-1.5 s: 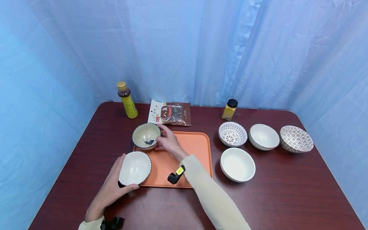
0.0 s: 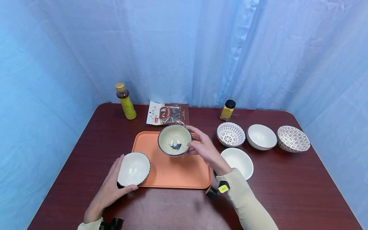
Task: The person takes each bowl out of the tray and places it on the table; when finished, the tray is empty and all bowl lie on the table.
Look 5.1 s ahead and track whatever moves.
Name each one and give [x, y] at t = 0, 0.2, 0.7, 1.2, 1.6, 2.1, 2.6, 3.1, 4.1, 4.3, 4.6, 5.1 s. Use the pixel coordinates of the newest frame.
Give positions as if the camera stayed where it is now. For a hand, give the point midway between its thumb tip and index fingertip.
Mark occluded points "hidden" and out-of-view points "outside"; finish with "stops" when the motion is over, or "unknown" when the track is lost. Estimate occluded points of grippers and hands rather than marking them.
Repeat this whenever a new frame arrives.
beige bowl with blue fish: [175, 141] [184, 140] [203, 141] [226, 144] [246, 149] [266, 156] [277, 162] [277, 166] stops
right hand: [190, 134] [199, 134] [218, 136] [239, 140] [259, 147] [282, 155] [292, 163] [292, 167] [290, 169] [290, 169] [294, 167] [290, 148]

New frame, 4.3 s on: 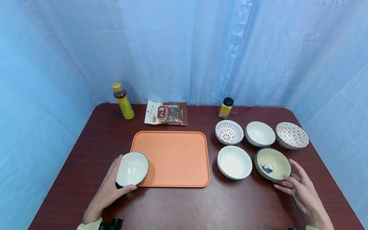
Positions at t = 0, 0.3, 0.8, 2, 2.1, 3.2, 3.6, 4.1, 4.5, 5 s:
white bowl with dark patterned rim: [132, 170] [132, 170] [132, 170] [131, 169] [131, 170] [131, 170] [139, 166] [161, 155] [178, 152] [211, 142]
right hand: [288, 166] [293, 164] [288, 145] [164, 153] [161, 154] [147, 161] [155, 157] [177, 148] [194, 145] [226, 137]

